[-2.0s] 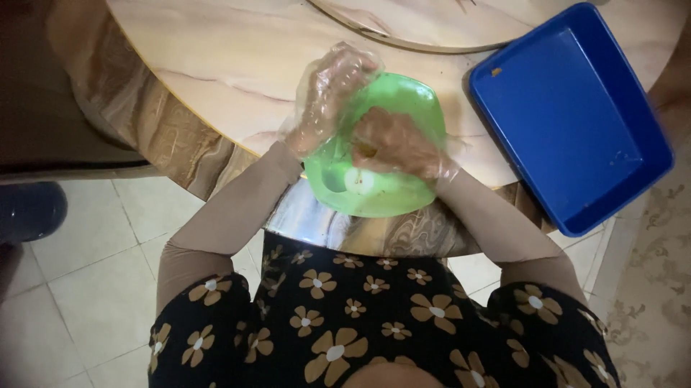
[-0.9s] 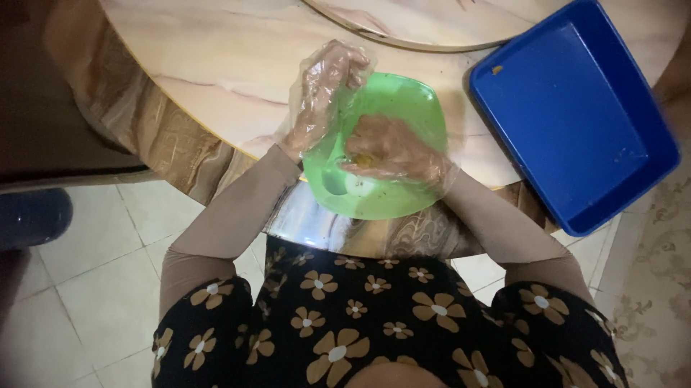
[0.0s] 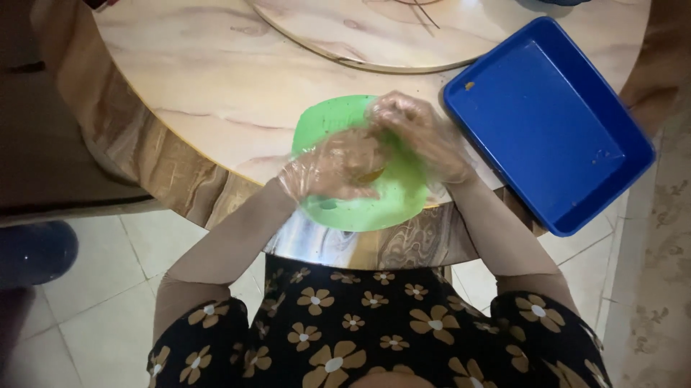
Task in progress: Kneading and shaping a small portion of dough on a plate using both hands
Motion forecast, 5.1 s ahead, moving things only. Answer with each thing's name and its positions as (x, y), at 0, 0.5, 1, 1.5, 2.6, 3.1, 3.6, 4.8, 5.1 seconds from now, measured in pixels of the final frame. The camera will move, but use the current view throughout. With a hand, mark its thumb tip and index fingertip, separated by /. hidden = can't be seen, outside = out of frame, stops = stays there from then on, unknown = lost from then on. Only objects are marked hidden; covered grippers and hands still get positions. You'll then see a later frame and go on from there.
small orange-brown dough lump: (367, 167) (374, 164) (381, 165) (379, 157) (360, 167) (375, 168) (375, 165) (355, 162) (348, 156)
left hand: (379, 203)/(376, 173) (385, 142)/(381, 156) (396, 164)/(389, 165) (395, 185)/(406, 135) (371, 154)/(369, 119) (363, 150)/(363, 145) (377, 144)/(371, 149) (374, 159)/(368, 111) (341, 147)/(355, 93)
right hand: (363, 118)/(361, 117) (367, 110)/(368, 125) (363, 115)/(366, 133) (382, 109)/(368, 106) (346, 177)/(330, 148) (413, 111)/(389, 102) (403, 101)/(381, 101) (331, 127)/(330, 131) (310, 104)/(362, 91)

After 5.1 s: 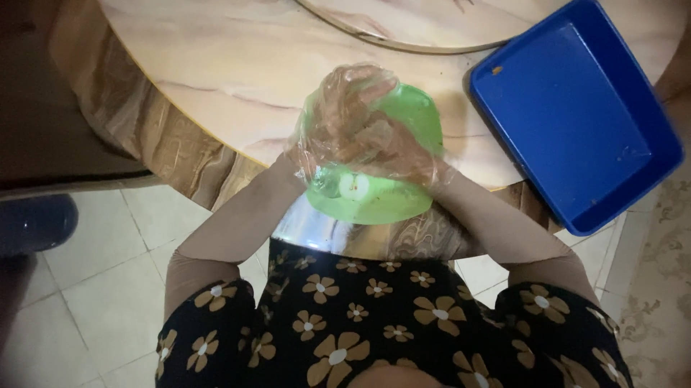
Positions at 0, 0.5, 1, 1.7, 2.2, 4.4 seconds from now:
small orange-brown dough lump: (365, 149) (375, 138) (366, 167) (366, 137) (378, 158) (402, 159)
green plastic plate: (373, 154) (373, 154) (373, 149) (374, 144) (372, 152) (385, 164)
left hand: (358, 139)/(376, 78) (360, 105)/(367, 73) (294, 55)/(320, 50) (278, 102)/(331, 35) (400, 189)/(411, 160) (420, 131)/(437, 125)
right hand: (326, 88)/(385, 77) (376, 146)/(371, 128) (348, 169)/(357, 169) (363, 151)/(345, 123) (393, 108)/(397, 120) (409, 98)/(408, 102)

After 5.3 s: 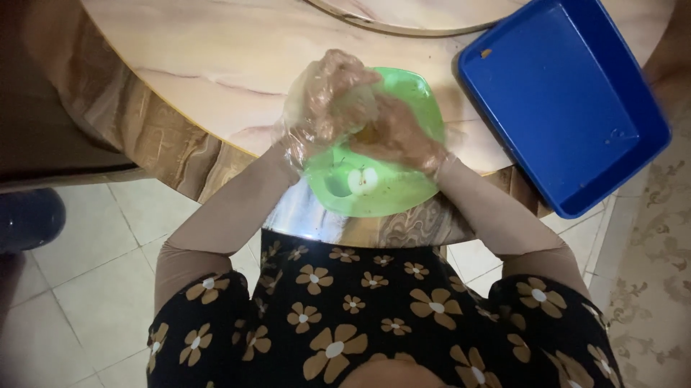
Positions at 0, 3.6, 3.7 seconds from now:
small orange-brown dough lump: (367, 133) (383, 141) (381, 136)
left hand: (335, 122)/(366, 73) (401, 175)/(420, 122) (390, 166)/(408, 120)
right hand: (346, 133)/(351, 105) (403, 99)/(378, 79) (387, 112)/(356, 99)

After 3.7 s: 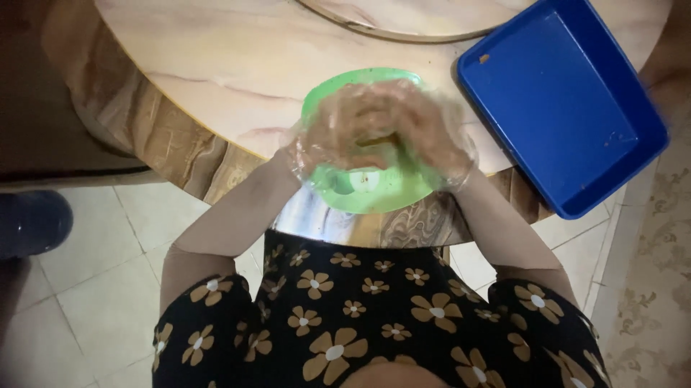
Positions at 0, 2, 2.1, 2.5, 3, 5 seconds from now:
small orange-brown dough lump: (377, 133) (358, 129) (364, 128) (380, 142) (385, 142) (363, 137)
left hand: (386, 163)/(404, 119) (320, 78)/(332, 52) (339, 52)/(362, 45) (391, 179)/(411, 130) (393, 136)/(400, 129) (338, 92)/(341, 101)
right hand: (382, 107)/(353, 96) (343, 139)/(339, 134) (346, 133)/(345, 127) (385, 106)/(379, 87) (393, 110)/(386, 93) (345, 153)/(341, 143)

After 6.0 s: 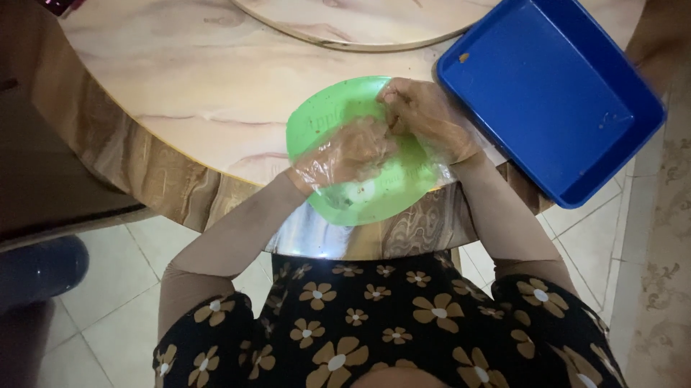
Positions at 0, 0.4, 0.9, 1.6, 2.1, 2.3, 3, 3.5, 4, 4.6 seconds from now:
small orange-brown dough lump: (370, 151) (380, 154) (372, 158) (349, 154) (369, 147) (371, 153) (372, 147) (369, 156) (372, 167) (359, 136)
left hand: (377, 165)/(377, 156) (388, 152)/(370, 157) (385, 162)/(384, 117) (352, 116)/(359, 82) (384, 177)/(398, 112) (392, 195)/(409, 141) (389, 172)/(375, 157) (395, 156)/(396, 143) (387, 176)/(378, 174) (391, 131)/(381, 141)
right hand: (380, 99)/(376, 109) (384, 102)/(381, 116) (351, 133)/(356, 119) (324, 165)/(352, 162) (388, 166)/(352, 156) (366, 110)/(351, 98) (363, 100)/(356, 95) (360, 109)/(355, 108) (355, 107)/(354, 110) (354, 108)/(349, 108)

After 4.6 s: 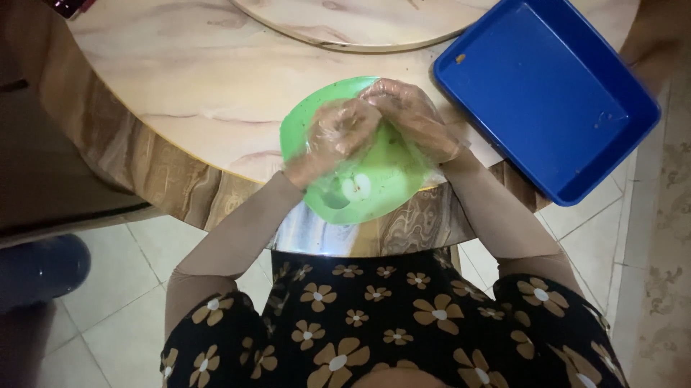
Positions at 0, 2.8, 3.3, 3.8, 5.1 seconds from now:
small orange-brown dough lump: (354, 131) (353, 150) (347, 174) (348, 146) (345, 160)
left hand: (386, 126)/(376, 136) (299, 94)/(314, 71) (317, 71)/(328, 88) (327, 86)/(329, 83) (322, 73)/(321, 95)
right hand: (350, 103)/(345, 104) (334, 169)/(317, 138) (329, 180)/(322, 173) (330, 157)/(332, 157) (332, 158)/(334, 153)

